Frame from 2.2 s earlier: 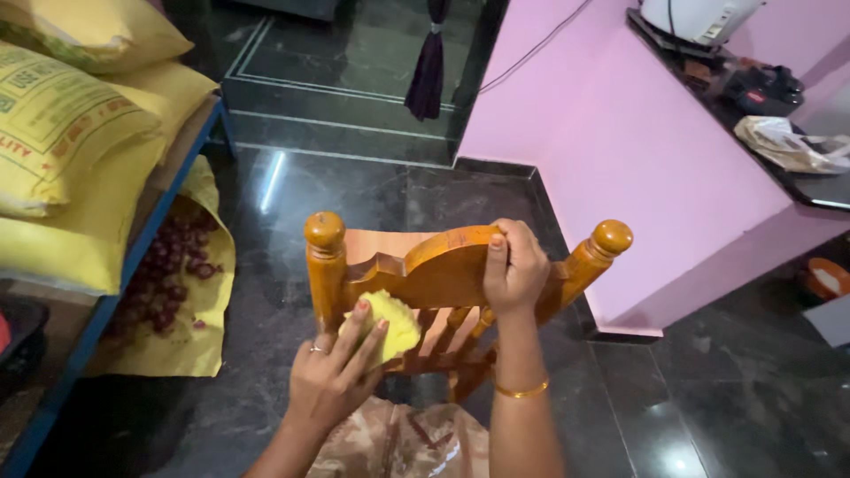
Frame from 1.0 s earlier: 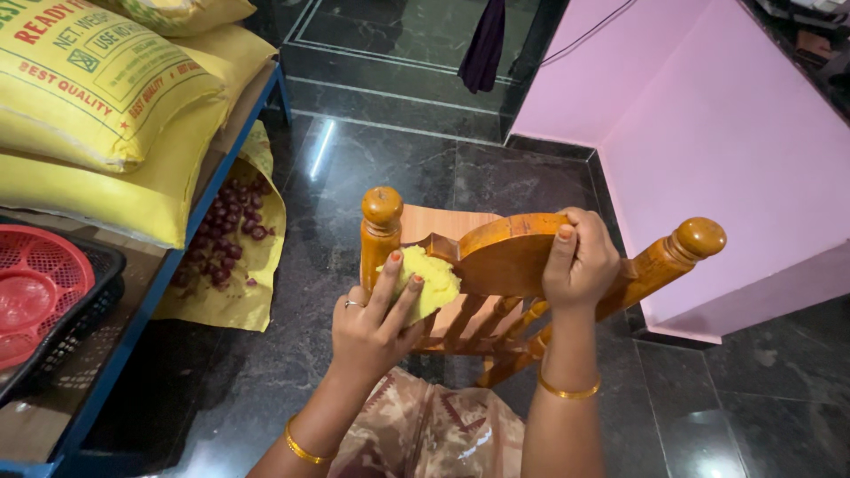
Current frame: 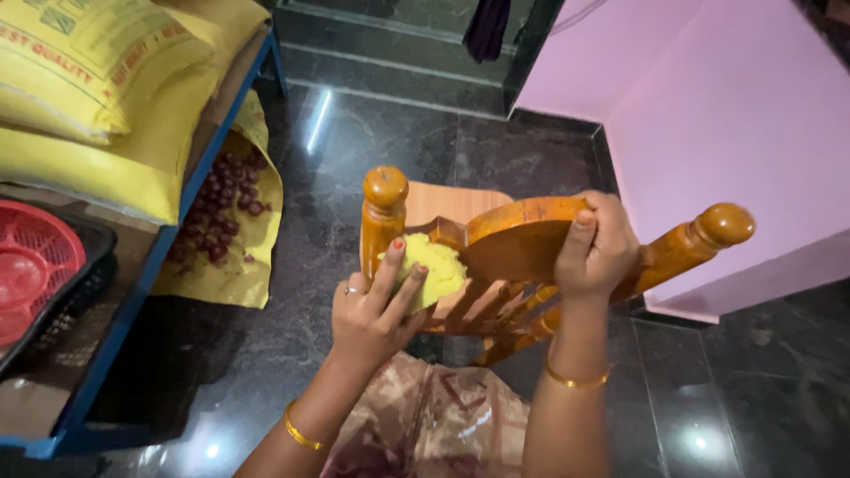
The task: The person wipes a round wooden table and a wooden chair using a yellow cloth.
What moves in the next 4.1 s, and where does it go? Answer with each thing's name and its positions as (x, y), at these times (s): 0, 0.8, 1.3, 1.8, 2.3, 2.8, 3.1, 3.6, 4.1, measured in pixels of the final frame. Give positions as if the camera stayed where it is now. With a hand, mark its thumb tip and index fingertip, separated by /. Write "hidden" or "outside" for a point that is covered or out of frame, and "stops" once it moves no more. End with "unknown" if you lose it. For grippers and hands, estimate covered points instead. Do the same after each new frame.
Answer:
yellow sponge-like cloth: (432, 270) (431, 271) (425, 301) (411, 283) (387, 235) (391, 265) (393, 279) (387, 313) (396, 341)
left hand: (426, 295)/(423, 261) (428, 297)/(420, 268) (415, 328)/(421, 295) (409, 313)/(413, 285) (403, 257)/(384, 230) (398, 280)/(391, 263) (395, 293)/(396, 277) (392, 330)/(406, 308) (392, 372)/(407, 329)

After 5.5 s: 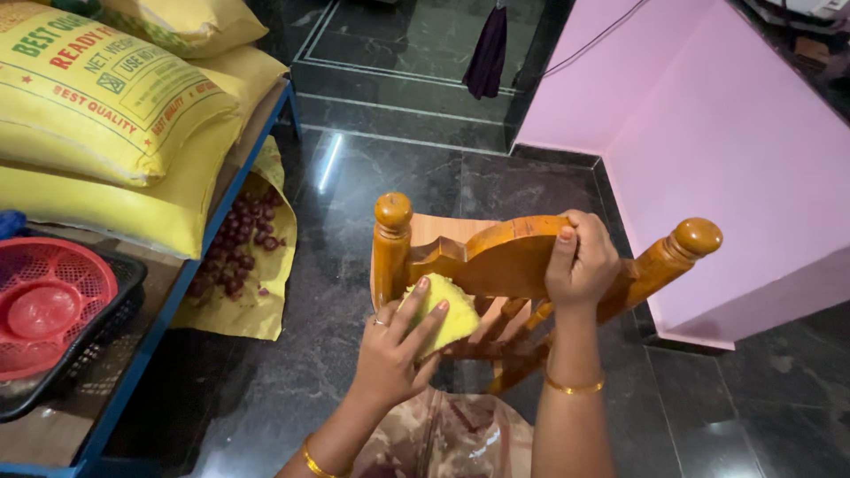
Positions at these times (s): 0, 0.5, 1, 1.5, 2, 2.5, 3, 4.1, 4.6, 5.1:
yellow sponge-like cloth: (440, 315) (498, 269) (499, 234) stops
left hand: (438, 350)/(442, 304) (505, 295)/(511, 276) (505, 268)/(494, 198) (503, 268)/(483, 207) stops

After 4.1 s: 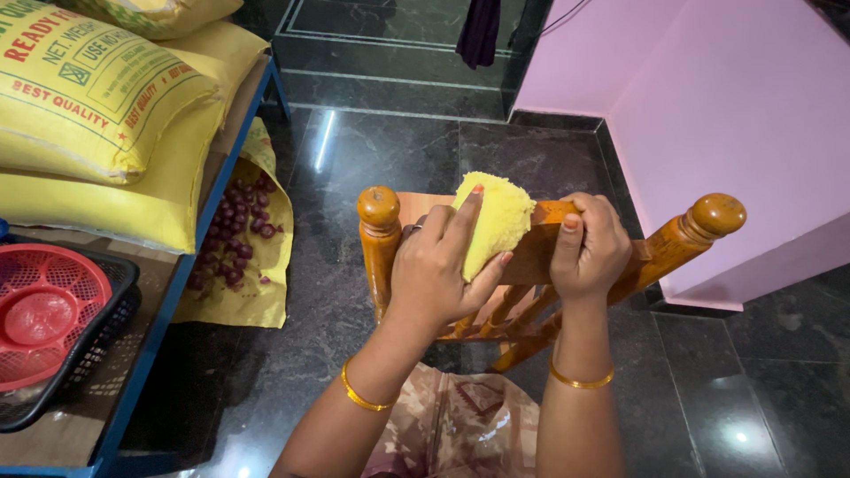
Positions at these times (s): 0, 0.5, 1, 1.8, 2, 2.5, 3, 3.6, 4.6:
yellow sponge-like cloth: (493, 222) (493, 220) (494, 220) (494, 221) (492, 222) (493, 226) (483, 230) (474, 292) (511, 238)
left hand: (508, 254)/(476, 189) (507, 255)/(476, 189) (507, 255)/(476, 189) (507, 254)/(475, 191) (508, 256)/(476, 191) (508, 257)/(478, 195) (496, 252)/(474, 209) (463, 328)/(461, 285) (508, 273)/(530, 229)

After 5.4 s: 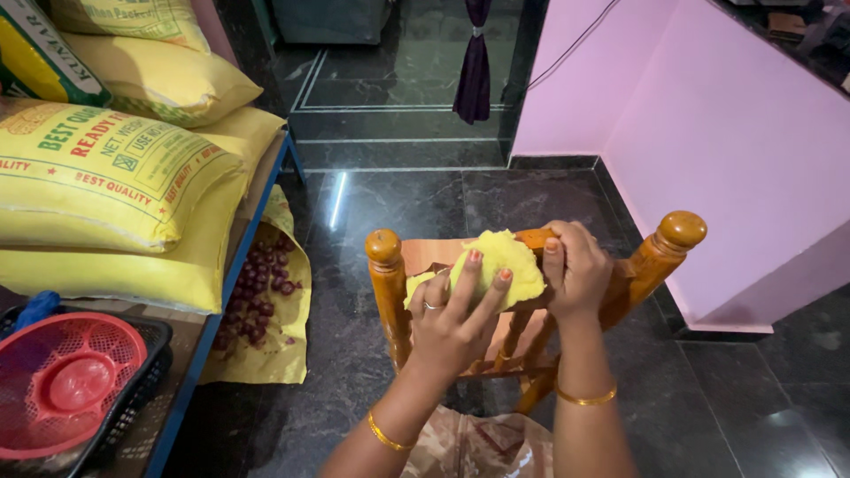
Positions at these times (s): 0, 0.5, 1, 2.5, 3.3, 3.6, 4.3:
yellow sponge-like cloth: (489, 271) (466, 300) (505, 337) (514, 243) (469, 230) (535, 249) (675, 319)
left hand: (492, 297)/(503, 270) (489, 326)/(499, 302) (483, 382)/(503, 337) (515, 292)/(499, 246) (445, 258)/(434, 206) (518, 274)/(516, 223) (524, 244)/(520, 231)
right hand: (551, 240)/(550, 231) (546, 235)/(545, 223) (550, 235)/(550, 230) (553, 234)/(559, 232) (566, 260)/(556, 225) (580, 279)/(576, 212) (645, 322)/(742, 327)

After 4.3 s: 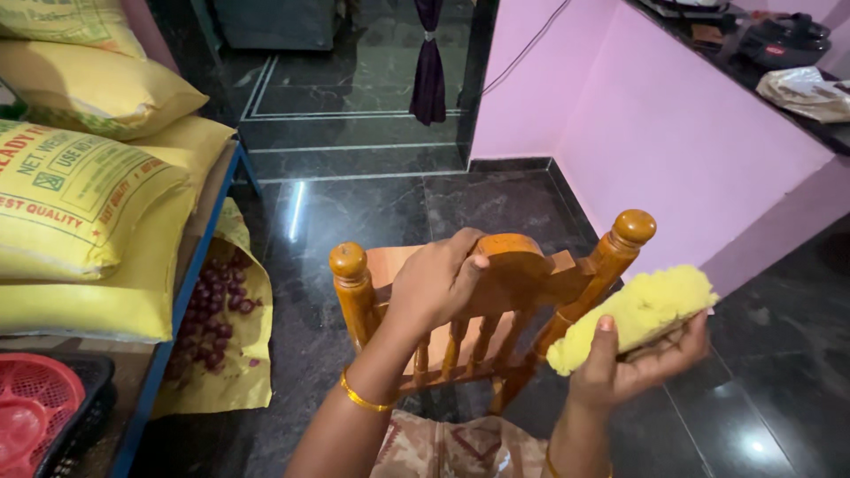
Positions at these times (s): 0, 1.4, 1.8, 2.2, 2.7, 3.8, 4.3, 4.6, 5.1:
yellow sponge-like cloth: (634, 316) (650, 279) (587, 317) (496, 424) (480, 392) (478, 425) (515, 421) (573, 395) (556, 231)
left hand: (489, 253)/(484, 238) (497, 260)/(462, 255) (499, 256)/(465, 245) (501, 259)/(468, 242) (500, 257)/(465, 244) (505, 256)/(467, 254) (501, 253)/(464, 254) (512, 257)/(471, 254) (511, 256)/(470, 254)
right hand: (607, 321)/(694, 320) (623, 279)/(678, 268) (573, 322)/(605, 311) (507, 434)/(514, 414) (475, 401)/(482, 373) (475, 436)/(480, 415) (510, 409)/(517, 401) (566, 391)/(622, 386) (541, 239)/(573, 191)

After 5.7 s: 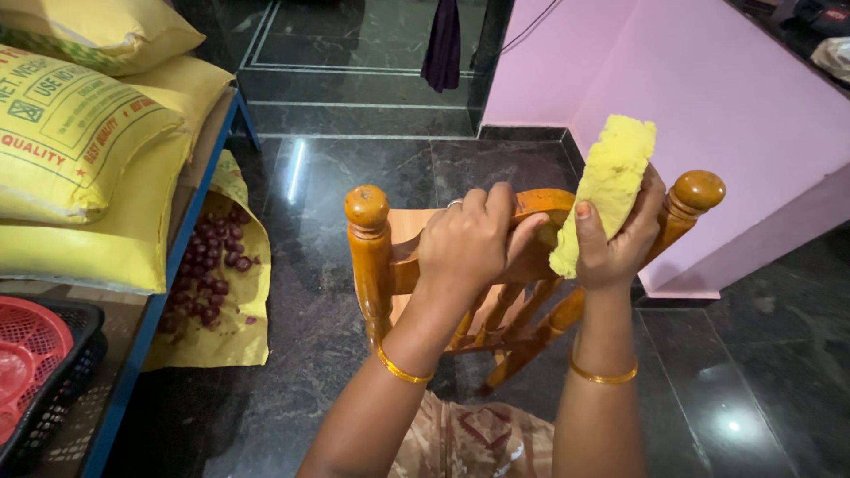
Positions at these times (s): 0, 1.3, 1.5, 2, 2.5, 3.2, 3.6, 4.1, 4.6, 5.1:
yellow sponge-like cloth: (606, 193) (610, 195) (609, 194) (609, 194) (610, 193) (609, 201) (608, 202) (609, 199) (602, 201) (615, 219)
left hand: (546, 216)/(497, 215) (546, 216)/(499, 216) (546, 216)/(499, 215) (547, 217)/(498, 216) (546, 217)/(497, 215) (549, 223)/(504, 218) (545, 220)/(504, 214) (544, 219)/(504, 215) (542, 223)/(504, 219) (543, 233)/(506, 219)
right hand: (584, 203)/(633, 161) (587, 209)/(641, 162) (587, 209)/(640, 161) (586, 209)/(639, 162) (586, 210)/(640, 163) (587, 213)/(642, 171) (587, 214)/(639, 169) (589, 211)/(641, 166) (585, 205)/(633, 163) (588, 226)/(652, 185)

